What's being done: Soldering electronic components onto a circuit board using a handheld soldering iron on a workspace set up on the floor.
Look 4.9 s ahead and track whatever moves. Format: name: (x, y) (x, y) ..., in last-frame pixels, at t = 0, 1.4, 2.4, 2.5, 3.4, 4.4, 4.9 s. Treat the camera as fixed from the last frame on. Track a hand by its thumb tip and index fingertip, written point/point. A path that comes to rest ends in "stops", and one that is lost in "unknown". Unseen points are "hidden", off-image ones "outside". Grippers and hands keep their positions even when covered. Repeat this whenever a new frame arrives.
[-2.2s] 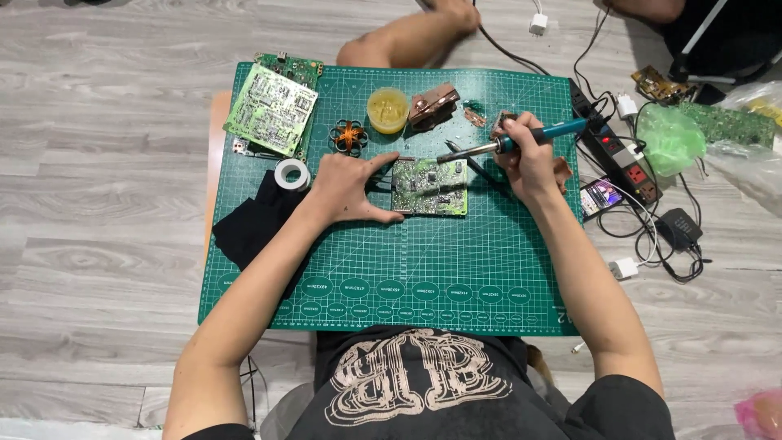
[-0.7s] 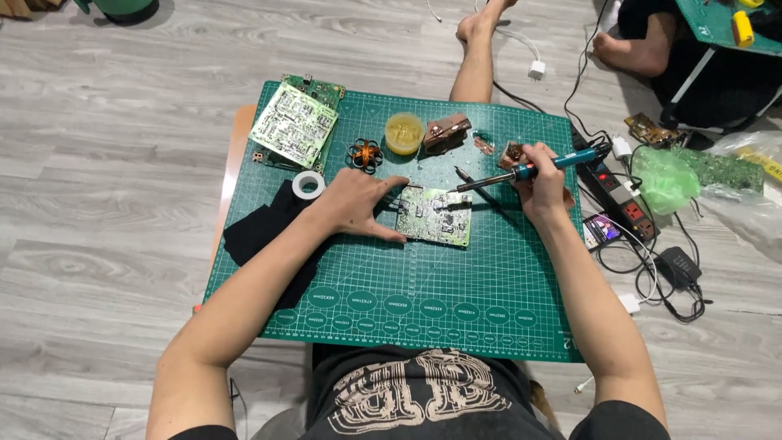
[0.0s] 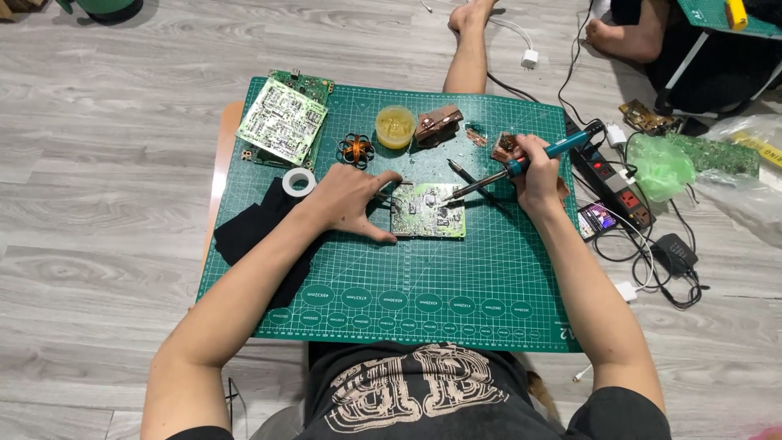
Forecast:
left hand: (395, 242)/(398, 175) (403, 225)/(398, 165) stops

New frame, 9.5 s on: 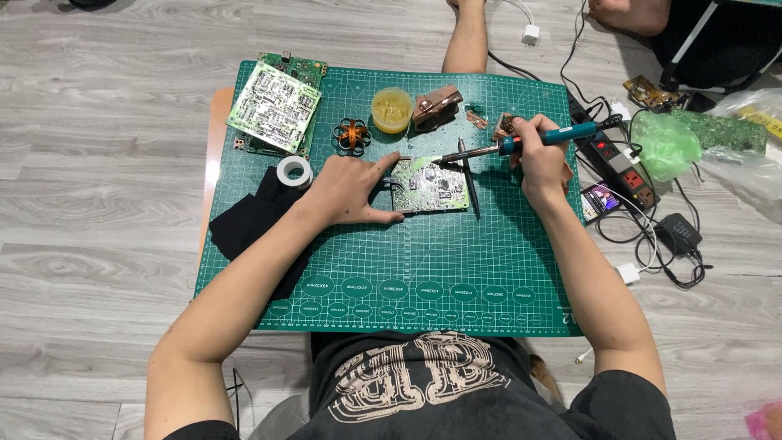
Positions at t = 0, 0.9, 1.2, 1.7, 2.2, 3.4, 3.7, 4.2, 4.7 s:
left hand: (401, 215)/(396, 153) (394, 167)/(392, 167) (395, 168)/(396, 165) (395, 166)/(396, 165) (399, 173)/(402, 170) (397, 178)/(399, 172) (399, 181)/(400, 175) (402, 180)/(406, 167) (400, 174)/(408, 171)

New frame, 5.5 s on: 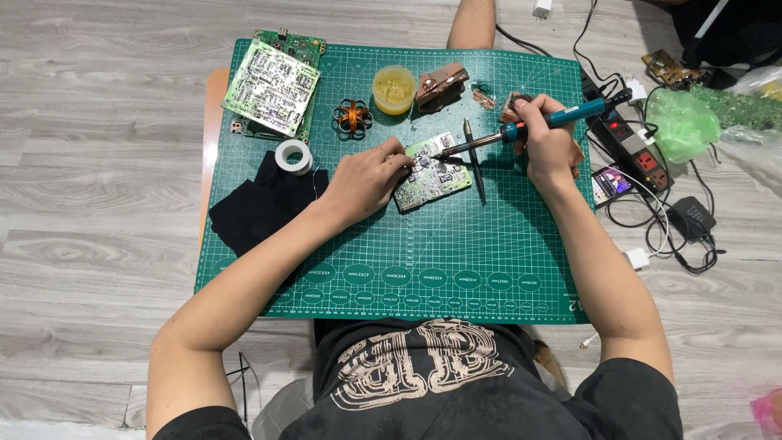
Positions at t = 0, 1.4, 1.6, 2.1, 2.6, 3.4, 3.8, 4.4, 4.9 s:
left hand: (407, 165)/(406, 164) (411, 211)/(397, 145) (392, 197)/(398, 136) (392, 152)/(400, 145) (398, 155)/(403, 156) stops

